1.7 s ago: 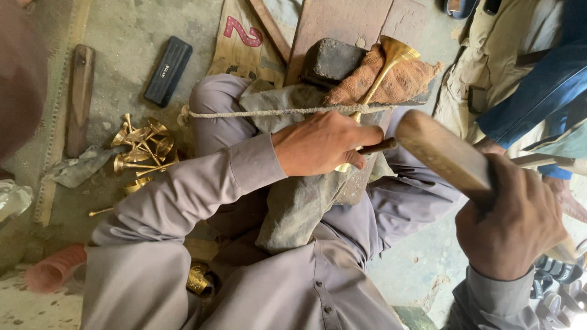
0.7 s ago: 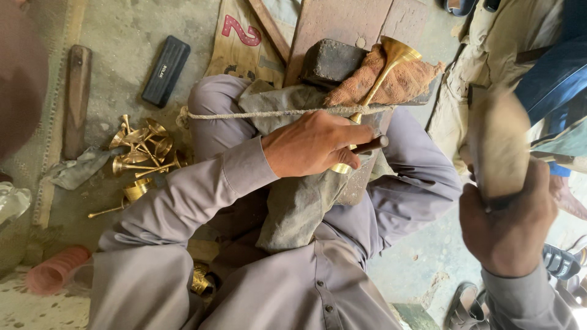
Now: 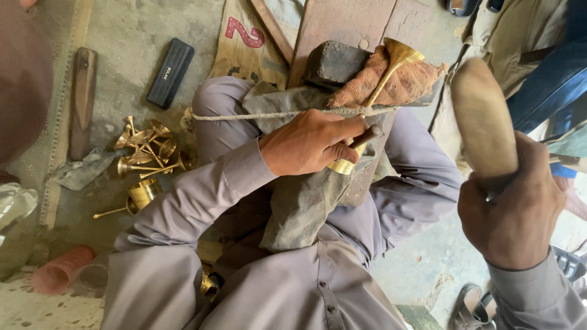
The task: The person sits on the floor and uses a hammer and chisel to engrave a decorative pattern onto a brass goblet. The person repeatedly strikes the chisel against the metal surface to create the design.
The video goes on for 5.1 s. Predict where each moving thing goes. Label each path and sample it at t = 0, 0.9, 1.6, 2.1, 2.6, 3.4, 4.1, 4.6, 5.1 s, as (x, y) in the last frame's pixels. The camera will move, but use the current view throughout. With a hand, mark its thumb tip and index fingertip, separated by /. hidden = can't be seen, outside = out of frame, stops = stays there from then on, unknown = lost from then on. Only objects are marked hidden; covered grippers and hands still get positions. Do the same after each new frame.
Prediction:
wooden mallet stick: (489, 138) (480, 128) (458, 149) (457, 160) (366, 216) (321, 218) (321, 218) (321, 218) (321, 181)
small engraving chisel: (364, 138) (358, 139) (356, 139) (354, 139) (256, 196) (278, 216) (256, 214) (235, 193) (220, 168)
engraved brass goblet: (366, 110) (366, 110) (366, 110) (366, 110) (366, 110) (371, 90) (359, 107) (354, 101) (354, 101)
left hand: (362, 160)/(353, 138) (360, 158)/(352, 138) (356, 163)/(346, 141) (355, 155)/(351, 136) (259, 195)/(264, 192) (284, 223)/(285, 209) (259, 214)/(262, 201) (243, 199)/(241, 188) (240, 174)/(235, 162)
right hand: (477, 171)/(492, 142) (490, 170)/(502, 126) (489, 171)/(486, 135) (494, 178)/(487, 145) (370, 215)/(385, 201) (324, 123)/(363, 87) (339, 142)/(333, 100) (364, 143)/(353, 151) (297, 188)/(326, 160)

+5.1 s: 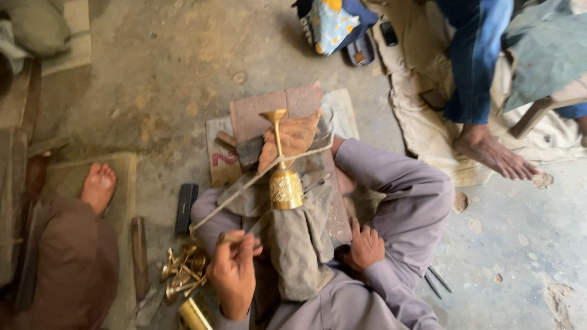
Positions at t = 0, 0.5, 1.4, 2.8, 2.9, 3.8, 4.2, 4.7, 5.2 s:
wooden mallet stick: (353, 234) (379, 259) (380, 154) (368, 147) (376, 156) (353, 155) (350, 156) (345, 154) (329, 142)
small engraving chisel: (235, 238) (263, 194) (304, 178) (299, 177) stops
left hand: (249, 238)/(245, 232) (278, 200)/(265, 189) (307, 189)/(302, 170) (306, 188)/(296, 173) (305, 188)/(295, 174) (306, 190)/(294, 177) stops
right hand: (343, 251)/(356, 215) (369, 251)/(373, 234) (392, 179)/(382, 140) (394, 171)/(374, 139) (396, 170)/(375, 140) (386, 170)/(366, 140) (386, 163)/(368, 139) (386, 162)/(369, 134) (384, 159)/(363, 127)

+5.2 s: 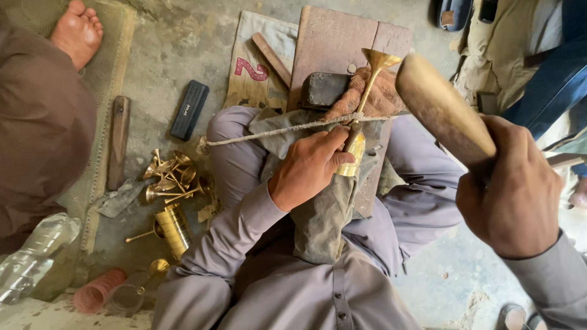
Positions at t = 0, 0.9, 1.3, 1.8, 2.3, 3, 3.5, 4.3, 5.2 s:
wooden mallet stick: (463, 133) (460, 121) (464, 137) (457, 117) (461, 94) (450, 98) (445, 128) (436, 122) (389, 52)
small engraving chisel: (351, 138) (350, 137) (349, 137) (351, 136) (351, 138) (349, 141) (349, 144) (344, 145) (296, 160)
left hand: (357, 158)/(343, 139) (356, 155)/(343, 143) (357, 158)/(345, 142) (357, 158)/(343, 144) (357, 159)/(346, 144) (352, 161)/(343, 146) (352, 162)/(344, 146) (347, 162)/(344, 146) (310, 169)/(302, 162)
right hand: (482, 167)/(483, 121) (483, 159)/(487, 120) (484, 156)/(480, 110) (487, 151)/(486, 98) (483, 139)/(472, 90) (481, 148)/(463, 97) (481, 145)/(462, 96) (472, 138)/(454, 96) (374, 76)/(405, 68)

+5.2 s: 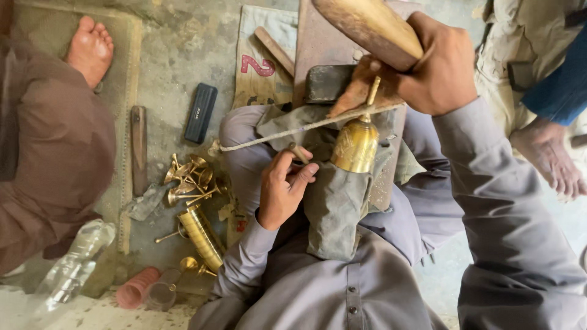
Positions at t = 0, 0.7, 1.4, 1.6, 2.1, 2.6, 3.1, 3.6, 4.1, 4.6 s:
wooden mallet stick: (385, 37) (460, 145) (476, 149) (477, 143) (473, 129) (462, 151) (479, 125) (465, 137) (468, 130) (481, 126)
small engraving chisel: (301, 157) (365, 139) (379, 137) (378, 138) (373, 140) (367, 141) (367, 139) (366, 143) (367, 142) (367, 151)
left hand: (315, 164)/(307, 158) (373, 156)/(365, 136) (377, 155)/(374, 132) (376, 154)/(371, 134) (370, 157)/(369, 136) (367, 157)/(364, 134) (366, 157)/(364, 133) (362, 157)/(361, 136) (365, 160)/(362, 137) (364, 163)/(365, 144)
right hand: (372, 63)/(404, 51) (435, 179)/(463, 154) (480, 164)/(477, 133) (480, 162)/(484, 127) (473, 157)/(479, 130) (476, 164)/(472, 138) (469, 154)/(484, 125) (479, 152)/(484, 130) (487, 145)/(489, 113) (481, 140)/(487, 116)

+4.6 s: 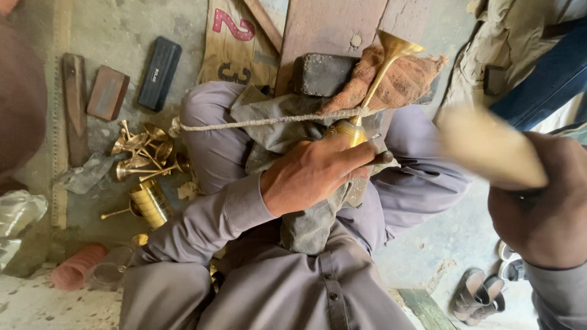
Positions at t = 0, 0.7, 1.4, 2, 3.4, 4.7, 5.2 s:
wooden mallet stick: (500, 156) (523, 145) (502, 146) (495, 158) (480, 171) (508, 165) (469, 174)
small engraving chisel: (374, 160) (377, 158) (376, 162) (375, 161) (363, 163) (355, 159) (352, 160)
left hand: (367, 173)/(373, 153) (367, 176)/(369, 153) (367, 180)/(367, 156) (364, 179)/(366, 154) (359, 180)/(365, 154) (355, 180)/(363, 147) (350, 179)/(356, 156)
right hand: (495, 171)/(511, 147) (513, 181)/(514, 152) (515, 185)/(515, 156) (518, 189)/(518, 162) (527, 198)/(531, 167) (506, 198)/(510, 171) (503, 200)/(507, 175)

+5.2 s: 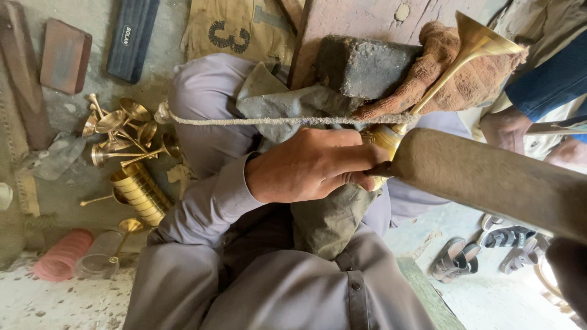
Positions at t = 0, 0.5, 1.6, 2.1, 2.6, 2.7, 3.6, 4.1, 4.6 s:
wooden mallet stick: (500, 183) (483, 178) (379, 233) (379, 233) (379, 233) (379, 233) outside hidden outside
small engraving chisel: (379, 170) (311, 186) (319, 153) (325, 153) (296, 144) (302, 126) (367, 91) (350, 83) (356, 95)
engraved brass goblet: (413, 112) (413, 112) (421, 121) (415, 118) (407, 120) stops
left hand: (373, 191)/(385, 166) (328, 188)/(324, 172) (334, 171)/(322, 157) (337, 173)/(327, 157) (316, 153)/(307, 133) (325, 141)/(312, 118) (391, 118)/(367, 99) (372, 113)/(351, 96) (375, 119)/(356, 105)
right hand: (527, 211)/(537, 185) (437, 195)/(450, 190) (366, 174)/(365, 123) (368, 173)/(367, 122) (404, 160)/(404, 137) (398, 153)/(392, 154) (491, 223)/(556, 214) outside outside

